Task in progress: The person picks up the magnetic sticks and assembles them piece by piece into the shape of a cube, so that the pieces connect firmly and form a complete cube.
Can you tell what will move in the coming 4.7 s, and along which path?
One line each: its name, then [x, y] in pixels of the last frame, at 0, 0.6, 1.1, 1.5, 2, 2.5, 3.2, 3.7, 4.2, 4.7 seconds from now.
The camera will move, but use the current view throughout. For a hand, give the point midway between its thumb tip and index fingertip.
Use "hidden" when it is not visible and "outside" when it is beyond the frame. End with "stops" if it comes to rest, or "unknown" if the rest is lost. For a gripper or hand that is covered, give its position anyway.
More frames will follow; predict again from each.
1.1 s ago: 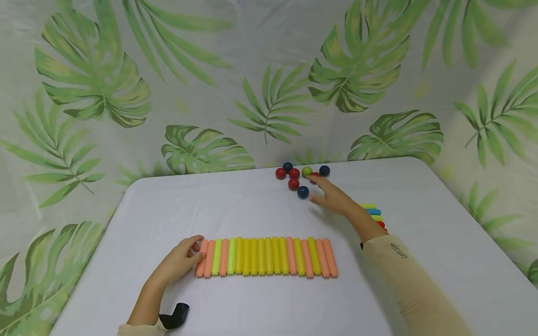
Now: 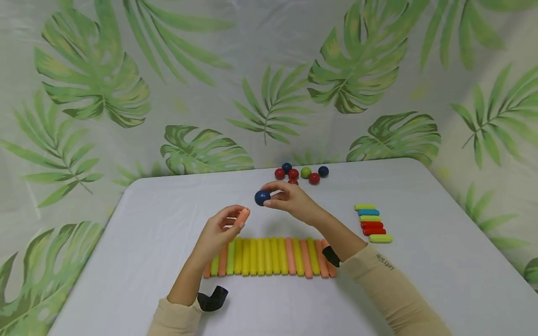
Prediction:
long pink magnetic stick: [238, 223] [246, 221] [238, 224] [238, 219] [242, 225] [248, 229] [231, 224] [224, 222] [227, 223] [232, 216]
dark blue magnetic ball: [262, 198] [256, 202] [244, 199] [242, 193] [245, 197] [253, 205] [226, 199] [214, 197] [219, 198] [221, 192]
long pink magnetic stick: [330, 261] [330, 261] [330, 261] [330, 251] [302, 211] [282, 208] [255, 193] [242, 186] [247, 188] [248, 183]
red magnetic ball: [293, 182] [293, 182] [293, 182] [293, 182] [293, 182] [293, 182] [293, 182] [291, 188] [280, 174] [271, 174]
left hand: [249, 215] [256, 204] [248, 198] [246, 193] [251, 193] [259, 202] [245, 195] [232, 191] [237, 192] [236, 185]
right hand: [268, 196] [272, 198] [330, 246] [333, 253] [309, 215] [288, 210] [296, 187] [294, 189] [286, 175] [278, 174]

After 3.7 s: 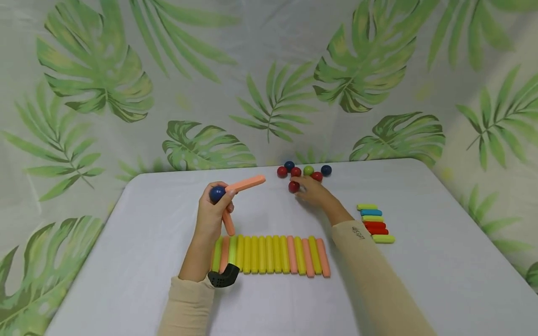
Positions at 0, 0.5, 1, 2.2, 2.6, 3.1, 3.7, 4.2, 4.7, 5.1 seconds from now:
long pink magnetic stick: [227, 219] [231, 221] [235, 214] [246, 216] [246, 215] [248, 215] [249, 217] [248, 217] [250, 219] [258, 221]
dark blue magnetic ball: [218, 194] [222, 196] [225, 190] [244, 195] [245, 195] [241, 194] [240, 196] [238, 196] [238, 207] [238, 215]
long pink magnetic stick: [245, 184] [250, 186] [252, 180] [263, 193] [264, 192] [258, 190] [257, 190] [254, 190] [248, 192] [247, 196]
red magnetic ball: [294, 187] [284, 172] [275, 172] [282, 189] [282, 189] [274, 183] [272, 182] [268, 181] [259, 181] [254, 182]
long pink magnetic stick: [324, 258] [324, 258] [324, 258] [324, 258] [324, 258] [322, 236] [286, 190] [284, 189] [278, 186] [273, 183]
left hand: [235, 188] [240, 190] [239, 182] [256, 194] [256, 193] [252, 194] [251, 196] [249, 197] [244, 202] [247, 205]
right hand: [296, 188] [289, 174] [282, 172] [294, 188] [318, 238] [322, 236] [289, 190] [295, 192] [320, 177] [316, 179]

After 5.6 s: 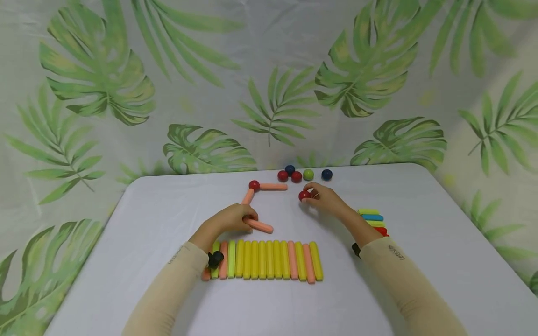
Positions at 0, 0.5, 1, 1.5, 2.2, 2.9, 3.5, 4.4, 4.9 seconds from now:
long pink magnetic stick: [248, 198] [248, 198] [249, 199] [247, 209] stops
red magnetic ball: [304, 196] [288, 215] [289, 222] [289, 227] stops
dark blue magnetic ball: [326, 175] [326, 175] [326, 175] [326, 175] [320, 178] [289, 184] [290, 189] stops
long yellow magnetic stick: [316, 261] [316, 261] [316, 261] [316, 261] [316, 261] [316, 261] [316, 261] [320, 256] [297, 204]
long yellow magnetic stick: [240, 259] [240, 259] [240, 259] [240, 259] [239, 271] stops
left hand: [259, 223] [262, 221] [267, 218] [263, 186] [262, 190] [265, 190] [260, 190] stops
right hand: [306, 195] [292, 214] [292, 219] [317, 176] [318, 178] [294, 182] [299, 187] [315, 243] [300, 197]

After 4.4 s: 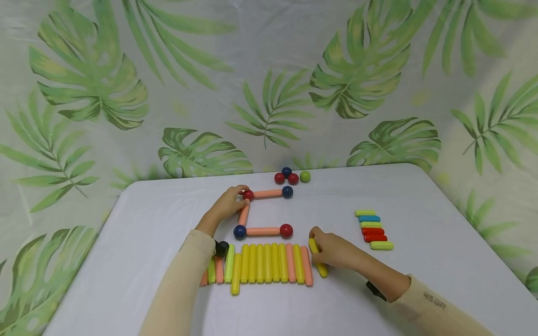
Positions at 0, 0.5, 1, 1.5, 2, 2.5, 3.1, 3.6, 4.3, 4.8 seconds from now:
long pink magnetic stick: [263, 231] [263, 231] [263, 231] [263, 231] [269, 231] [279, 230] stops
dark blue magnetic ball: [240, 232] [240, 232] [240, 232] [240, 232] [245, 234] [256, 233] stops
long pink magnetic stick: [244, 214] [244, 214] [244, 214] [244, 215] [248, 215] [255, 215] stops
red magnetic ball: [286, 231] [286, 231] [286, 231] [286, 231] [291, 229] [302, 228] stops
long yellow magnetic stick: [318, 258] [294, 206] [286, 209] [287, 210] [290, 209] [298, 209] [297, 204] stops
long pink magnetic stick: [204, 278] [204, 278] [204, 278] [204, 278] [204, 278] [204, 278] [204, 278] [199, 268] [197, 263] [196, 262]
short lime green magnetic stick: [382, 245] [382, 245] [382, 245] [382, 245] [382, 245] [382, 245] [382, 245] [380, 248] [329, 223] [290, 213]
left hand: [253, 195] [253, 195] [253, 195] [253, 195] [256, 196] [258, 195] [210, 235] [208, 258] [206, 255] [206, 253]
right hand: [312, 245] [297, 199] [293, 195] [291, 196] [294, 196] [301, 194] [361, 224] [379, 249] [330, 224] [294, 215]

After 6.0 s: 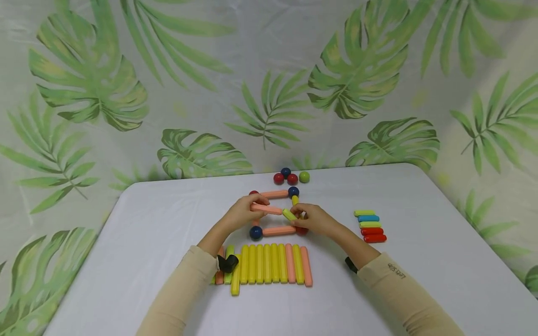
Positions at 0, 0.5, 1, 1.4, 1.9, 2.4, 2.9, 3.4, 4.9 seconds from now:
long pink magnetic stick: [267, 209] [266, 202] [261, 198] [262, 202] [270, 207] [268, 202] [269, 204] [270, 206] [275, 208]
left hand: [271, 206] [268, 198] [264, 190] [269, 201] [277, 208] [270, 195] [261, 191] [266, 196] [269, 201]

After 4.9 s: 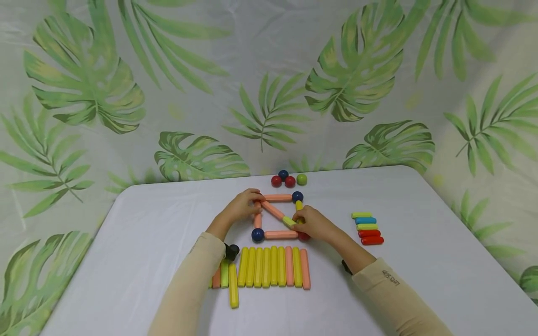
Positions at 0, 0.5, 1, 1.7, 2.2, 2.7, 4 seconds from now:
long lime green magnetic stick: [209, 278] [209, 278] [209, 278] [204, 275] [205, 244] [248, 218] [256, 222]
lime green magnetic ball: [302, 179] [302, 179] [302, 179] [303, 180] [309, 187] [310, 191] [254, 207]
left hand: [267, 203] [252, 200] [217, 240] [216, 263] [214, 236] [254, 214] [262, 220]
right hand: [294, 225] [295, 224] [301, 188] [305, 180] [309, 185] [311, 189] [272, 209]

